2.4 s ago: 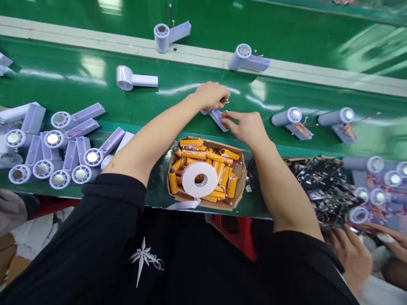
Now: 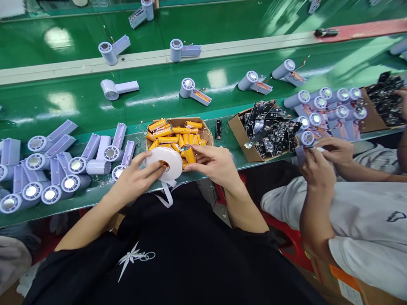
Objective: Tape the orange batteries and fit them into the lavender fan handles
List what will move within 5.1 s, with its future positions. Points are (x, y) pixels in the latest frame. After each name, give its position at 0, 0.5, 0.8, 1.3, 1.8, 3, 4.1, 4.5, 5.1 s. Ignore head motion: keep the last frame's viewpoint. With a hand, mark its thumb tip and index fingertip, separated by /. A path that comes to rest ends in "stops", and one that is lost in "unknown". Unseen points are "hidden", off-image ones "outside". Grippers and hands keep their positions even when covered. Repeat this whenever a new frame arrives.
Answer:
white tape roll: (164, 164) (175, 162) (173, 151) (169, 152) (169, 152) (169, 152) (150, 147) (157, 151) (165, 159)
lavender fan housing: (117, 88) (117, 88) (117, 88) (126, 89) (132, 105) (144, 101) (186, 86) stops
orange battery: (189, 155) (206, 148) (246, 130) (225, 166) (186, 123) (150, 102) (195, 91) stops
orange battery: hidden hidden hidden hidden hidden hidden hidden (204, 143) (195, 156)
left hand: (150, 173)/(168, 170) (175, 184)/(182, 173) (170, 175)/(180, 165) (128, 87)/(129, 82) (135, 112)/(140, 110) (155, 112)/(158, 104) (145, 160)/(154, 153) (150, 164)/(162, 156) (153, 169)/(170, 165)
right hand: (181, 170)/(183, 150) (203, 148)/(201, 137) (244, 135)/(253, 115) (224, 163)/(234, 154) (190, 128)/(202, 112) (163, 112)/(157, 106) (192, 115)/(186, 115) (219, 119)/(196, 131) (196, 155)/(182, 134)

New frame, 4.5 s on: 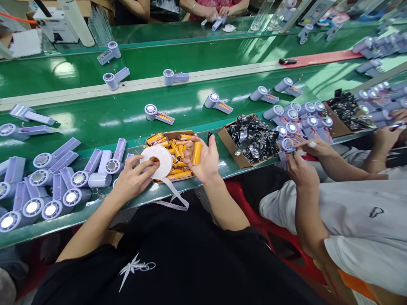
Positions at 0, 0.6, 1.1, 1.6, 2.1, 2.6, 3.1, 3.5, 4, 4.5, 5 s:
white tape roll: (156, 162) (164, 169) (162, 168) (167, 175) (172, 176) (171, 162) stops
lavender fan housing: (21, 130) (21, 130) (21, 130) (21, 130) (21, 130) (21, 130) (21, 130) (51, 125) (132, 119) (152, 122) (155, 123)
orange battery: (197, 152) (191, 163) (188, 160) (191, 170) (210, 135) (191, 161) (186, 158) (210, 165) (180, 149) (153, 133) (158, 115)
left hand: (150, 175)/(160, 166) (152, 179)/(168, 174) (151, 177)/(166, 172) (157, 181)/(166, 180) (171, 186)/(178, 179) (176, 169)/(178, 158) (165, 165)/(167, 157) (74, 120)/(64, 124) (135, 126)/(138, 122) (152, 126)/(154, 126) (158, 118)/(159, 119)
right hand: (208, 132)/(190, 143) (191, 164)/(178, 146) (181, 167)/(176, 155) (183, 174)/(179, 165) (207, 141)/(205, 132) (177, 165)/(175, 155) (192, 164)/(194, 159) (215, 168)/(218, 164) (198, 155)/(197, 149) (172, 137)/(167, 128) (165, 119)/(162, 115)

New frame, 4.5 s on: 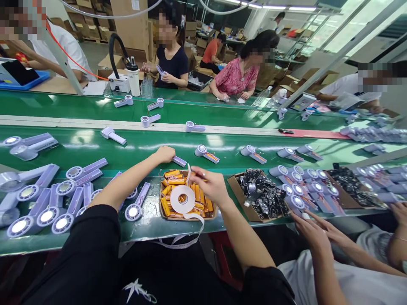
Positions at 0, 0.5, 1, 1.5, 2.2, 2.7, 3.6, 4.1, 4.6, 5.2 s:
white tape roll: (182, 199) (182, 199) (182, 199) (182, 199) (181, 194) (170, 187) (174, 196) (179, 199) (174, 193) (181, 205)
lavender fan housing: (174, 158) (175, 159) (180, 159) (180, 157) (229, 155) stops
orange battery: (192, 176) (183, 154) (186, 159) (182, 158) (229, 154) stops
orange battery: hidden hidden hidden hidden hidden hidden (208, 195) (215, 196) (204, 201) (200, 212)
left hand: (170, 159)/(171, 160) (177, 154)/(177, 155) (180, 154)/(180, 154) (181, 151)/(182, 152) (175, 205)/(181, 200) (166, 200)/(172, 193) (167, 207)/(176, 202) (171, 209)/(180, 206) (181, 206)/(175, 201) (180, 209)/(178, 211)
right hand: (191, 176)/(188, 167) (184, 157)/(182, 153) (186, 162)/(185, 159) (183, 164)/(183, 161) (192, 220)/(195, 218) (188, 238)/(188, 238) (200, 202)/(202, 195) (211, 199)/(217, 193) (214, 199)/(204, 194) (193, 220)/(188, 204)

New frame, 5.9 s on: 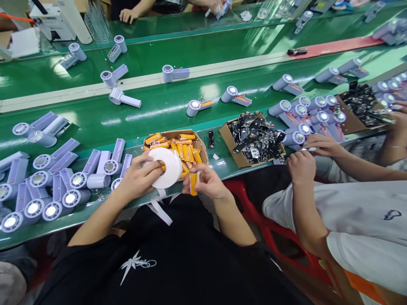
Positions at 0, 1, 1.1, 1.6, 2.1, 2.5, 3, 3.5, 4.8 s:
white tape roll: (163, 167) (176, 170) (169, 155) (168, 157) (168, 157) (168, 157) (168, 157) (168, 157) (158, 151)
lavender fan housing: (123, 97) (123, 97) (123, 97) (129, 93) (147, 108) (157, 119) (161, 119) (166, 118) (174, 104)
orange battery: (193, 183) (238, 125) (210, 137) (212, 142) (220, 142) (187, 133) (164, 114) (168, 119) (183, 99)
left hand: (161, 174)/(165, 173) (176, 188)/(184, 177) (170, 176)/(177, 163) (134, 99)/(132, 84) (143, 116)/(147, 113) (159, 124)/(160, 123) (166, 113)/(165, 113) (169, 111)/(168, 111) (154, 164)/(161, 156)
right hand: (193, 188)/(187, 173) (226, 128)/(231, 116) (211, 134)/(213, 122) (201, 143)/(203, 135) (204, 140)/(205, 134) (190, 130)/(193, 120) (170, 120)/(167, 113) (172, 127)/(168, 121) (181, 203)/(184, 206)

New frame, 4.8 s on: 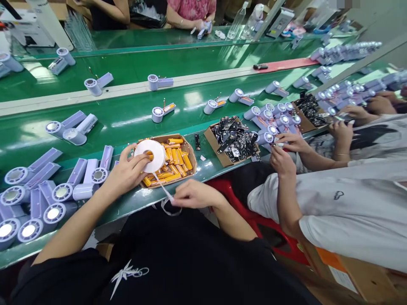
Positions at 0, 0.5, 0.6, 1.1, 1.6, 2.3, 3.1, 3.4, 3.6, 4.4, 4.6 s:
white tape roll: (149, 156) (153, 163) (156, 165) (160, 170) (164, 163) (166, 160) stops
lavender fan housing: (79, 132) (79, 132) (79, 132) (79, 132) (79, 132) (79, 132) (123, 134) (129, 134) (136, 127) (141, 123) (139, 123)
orange battery: hidden (191, 159) (195, 154) (184, 158) (182, 163) (221, 153) (209, 163) (192, 172) (185, 174) (175, 160) (168, 115)
left hand: (146, 169)/(152, 161) (148, 177)/(157, 168) (151, 179)/(158, 170) (157, 180)/(165, 174) (161, 174)/(168, 169) (154, 164)/(158, 152) (129, 134)/(126, 134) (135, 140)/(134, 135) (133, 133)/(140, 131) (143, 129)/(143, 128) (143, 123)/(144, 123)
right hand: (175, 205)/(178, 208) (185, 161)/(187, 158) (190, 159)/(191, 155) (177, 168)/(177, 156) (179, 167)/(175, 156) (217, 156)/(226, 146) (211, 164)/(215, 154) (198, 172)/(201, 159) (194, 174)/(195, 161) (189, 166)/(190, 155) (177, 132)/(181, 121)

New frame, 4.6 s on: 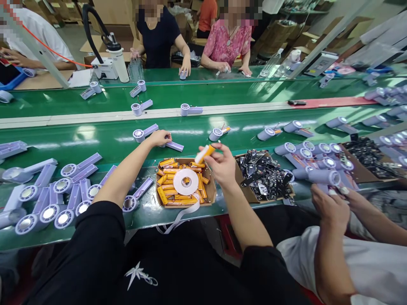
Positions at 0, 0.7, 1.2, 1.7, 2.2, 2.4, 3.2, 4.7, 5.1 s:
white tape roll: (186, 181) (186, 181) (186, 181) (186, 181) (182, 177) (175, 181) (166, 175) (175, 181) (183, 184)
lavender fan housing: (169, 143) (176, 143) (178, 143) (192, 142) stops
orange battery: (205, 153) (186, 140) (183, 144) (200, 145) stops
orange battery: hidden hidden hidden hidden hidden hidden (198, 180) (194, 181) (205, 176)
left hand: (170, 141)/(170, 141) (178, 147)/(178, 147) (180, 134)/(180, 137) (183, 163)/(185, 155) (178, 190)/(183, 182) (173, 192)/(176, 185) (161, 190)/(168, 180) (169, 192)/(180, 186) (192, 190)/(186, 183)
right hand: (202, 157)/(207, 147) (185, 144)/(183, 137) (183, 149)/(180, 144) (201, 159)/(197, 156) (196, 200)/(197, 204) (189, 203)/(192, 194) (192, 185)/(189, 180) (190, 188)/(189, 174) (195, 178)/(202, 173)

